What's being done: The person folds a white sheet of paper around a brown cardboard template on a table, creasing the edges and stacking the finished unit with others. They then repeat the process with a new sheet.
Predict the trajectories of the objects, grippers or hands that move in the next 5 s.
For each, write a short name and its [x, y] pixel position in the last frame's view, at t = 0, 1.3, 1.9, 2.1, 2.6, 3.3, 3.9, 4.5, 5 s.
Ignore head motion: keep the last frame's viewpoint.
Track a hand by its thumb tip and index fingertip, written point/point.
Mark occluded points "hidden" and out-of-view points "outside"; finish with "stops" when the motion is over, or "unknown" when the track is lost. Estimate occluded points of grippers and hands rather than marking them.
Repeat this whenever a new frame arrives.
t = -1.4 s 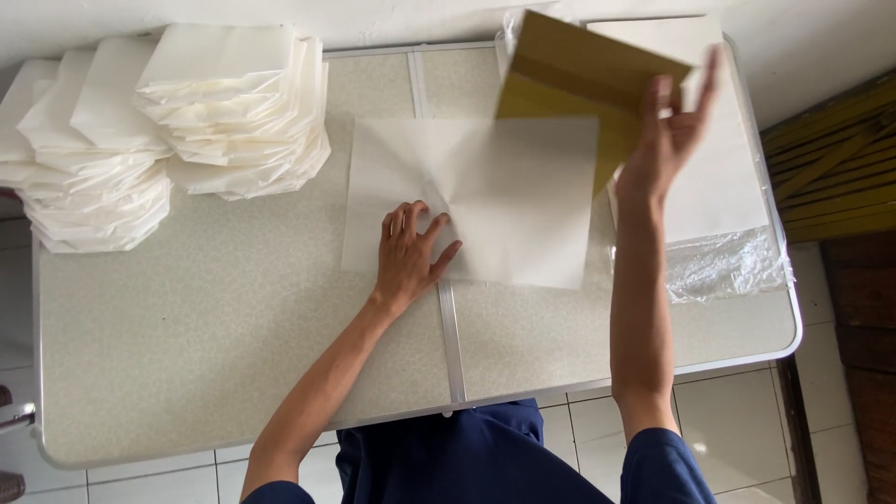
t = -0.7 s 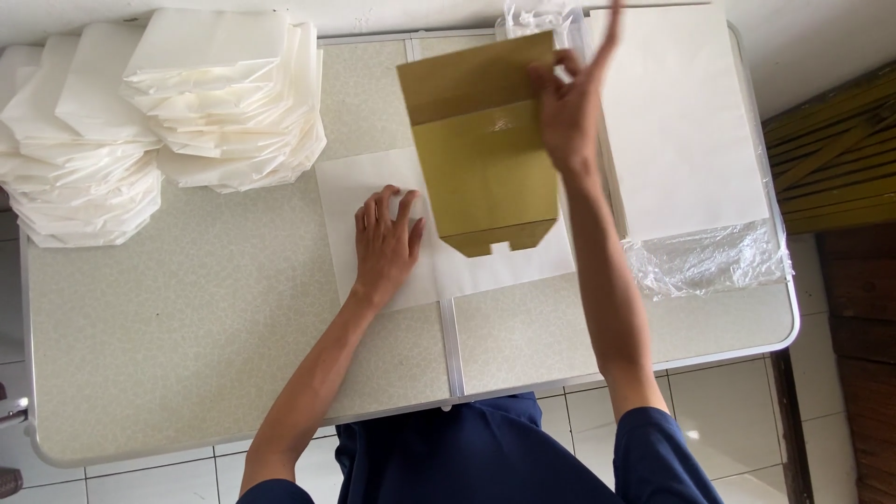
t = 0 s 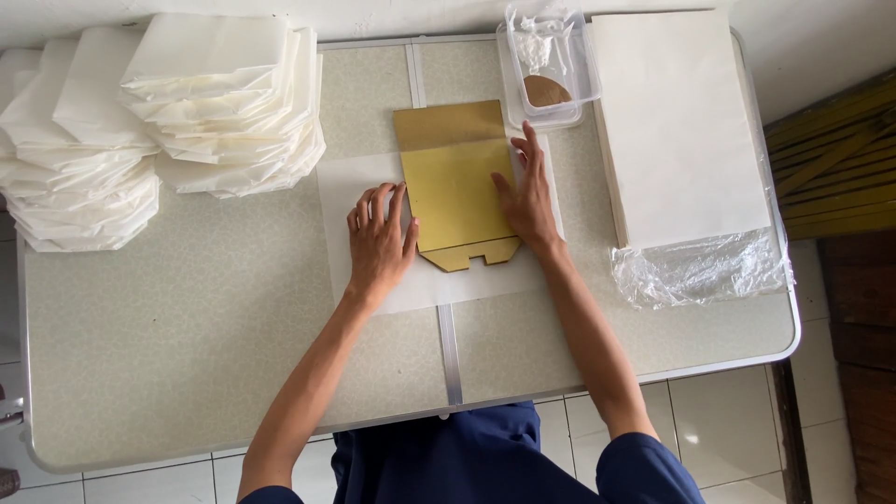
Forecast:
left hand: [414, 221]/[405, 190] [418, 214]/[401, 177] [420, 210]/[404, 164] [432, 215]/[415, 168] [430, 213]/[412, 168] [429, 214]/[412, 167] [448, 223]/[458, 201] [462, 230]/[455, 198] [457, 227]/[454, 196]
right hand: [496, 174]/[529, 123] [508, 175]/[523, 141] [501, 187]/[508, 167] [503, 186]/[511, 168] [499, 188]/[500, 165] [498, 190]/[511, 146] [496, 190]/[509, 144] [559, 170]/[562, 147] [523, 180]/[515, 147]

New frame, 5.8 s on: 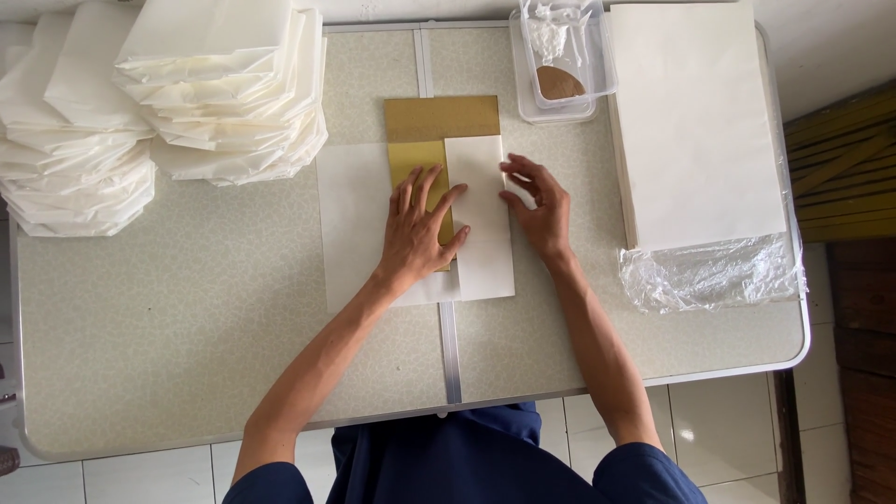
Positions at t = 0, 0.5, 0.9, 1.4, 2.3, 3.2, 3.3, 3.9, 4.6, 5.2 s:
left hand: [466, 229]/[463, 189] [454, 208]/[463, 172] [493, 201]/[508, 174] [484, 190]/[506, 175] [484, 193]/[501, 184] [486, 189]/[502, 182] [488, 189]/[502, 182] [484, 190]/[496, 185] [485, 181]/[486, 179] [451, 214]/[456, 194]
right hand: [499, 192]/[510, 154] [502, 190]/[522, 136] [499, 190]/[533, 128] [504, 184]/[519, 138] [498, 252]/[532, 156] [502, 204]/[564, 133] [490, 215]/[551, 137] [503, 316]/[504, 184] [485, 210]/[511, 146] [488, 207]/[510, 144]

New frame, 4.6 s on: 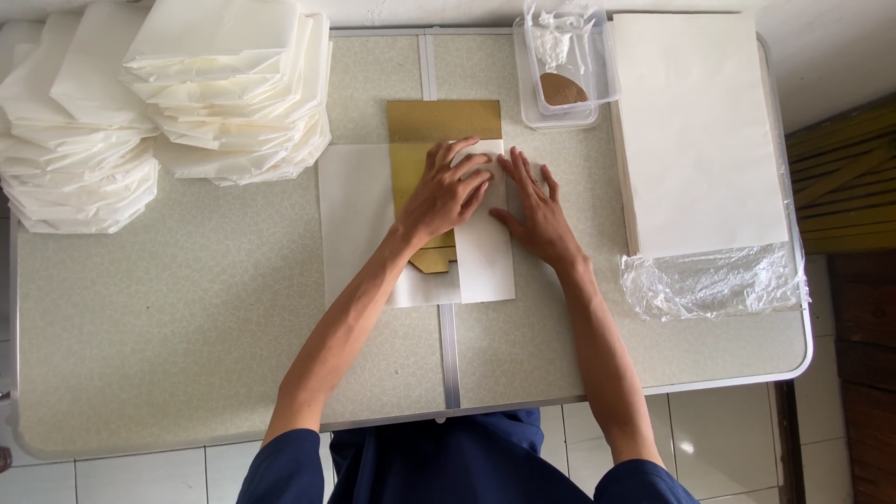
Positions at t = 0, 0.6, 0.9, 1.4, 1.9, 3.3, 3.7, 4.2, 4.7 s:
left hand: [486, 184]/[487, 183] [452, 216]/[457, 197] [447, 213]/[456, 197] [448, 214]/[456, 199] [446, 215]/[456, 201] [457, 224]/[453, 190] [453, 225]/[447, 189] [451, 217]/[447, 181] [454, 219]/[452, 184]
right hand: [486, 213]/[512, 150] [489, 210]/[511, 149] [504, 197]/[526, 149] [480, 208]/[512, 151] [485, 203]/[519, 145] [557, 159]/[541, 137] [578, 97]/[568, 79] [537, 79]/[549, 54] [470, 161]/[460, 142]

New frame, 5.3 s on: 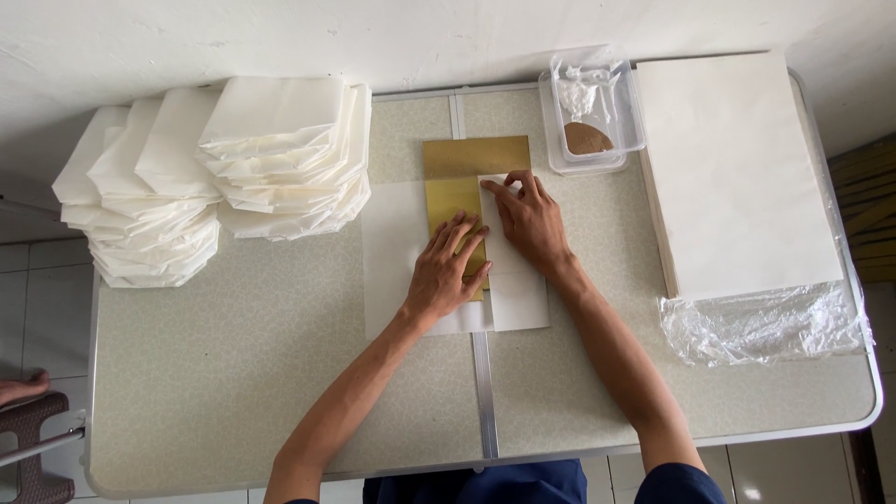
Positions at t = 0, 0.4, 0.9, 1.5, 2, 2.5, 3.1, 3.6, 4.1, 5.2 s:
right hand: [500, 198]/[485, 184] [503, 199]/[488, 184] [502, 200]/[486, 185] [502, 201]/[487, 183] [503, 201]/[487, 184] [510, 204]/[489, 197] [515, 203]/[489, 201] [513, 205]/[486, 199] [517, 204]/[490, 208] [522, 206]/[483, 191]

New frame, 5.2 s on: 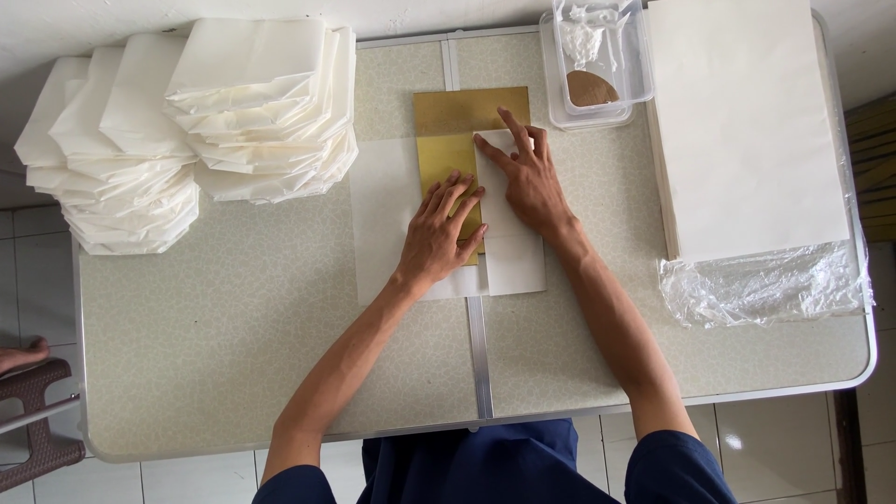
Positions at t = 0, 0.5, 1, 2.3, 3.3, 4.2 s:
right hand: [517, 159]/[476, 143] [525, 160]/[482, 141] [524, 163]/[476, 138] [533, 169]/[481, 167] [614, 72]/[593, 42] [511, 169]/[489, 165]

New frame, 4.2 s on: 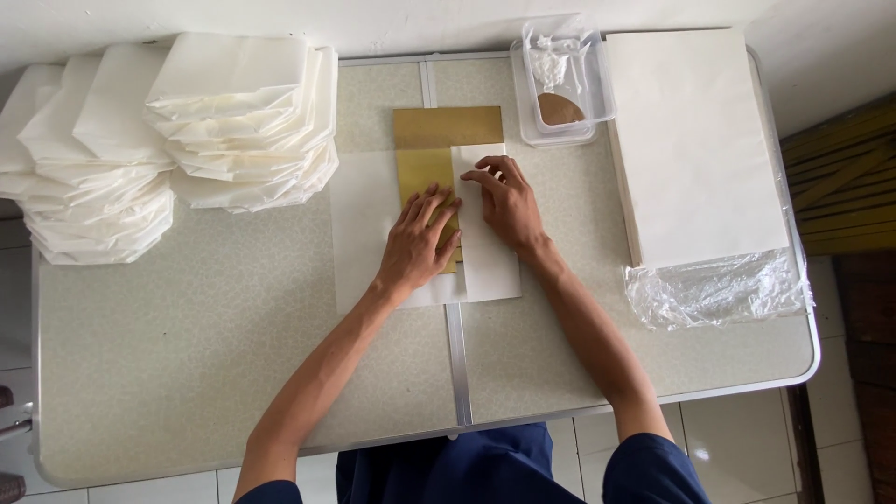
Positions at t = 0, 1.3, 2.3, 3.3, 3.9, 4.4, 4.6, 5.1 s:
left hand: [461, 231]/[461, 202] [458, 230]/[460, 202] [458, 234]/[460, 205] [446, 248]/[450, 213] [449, 236]/[449, 199] stops
right hand: [487, 182]/[466, 178] [480, 181]/[457, 182] [492, 181]/[463, 171] [482, 180]/[464, 178] [555, 97]/[538, 74] [516, 111]/[496, 108] [484, 175]/[460, 172] [480, 192]/[463, 189]

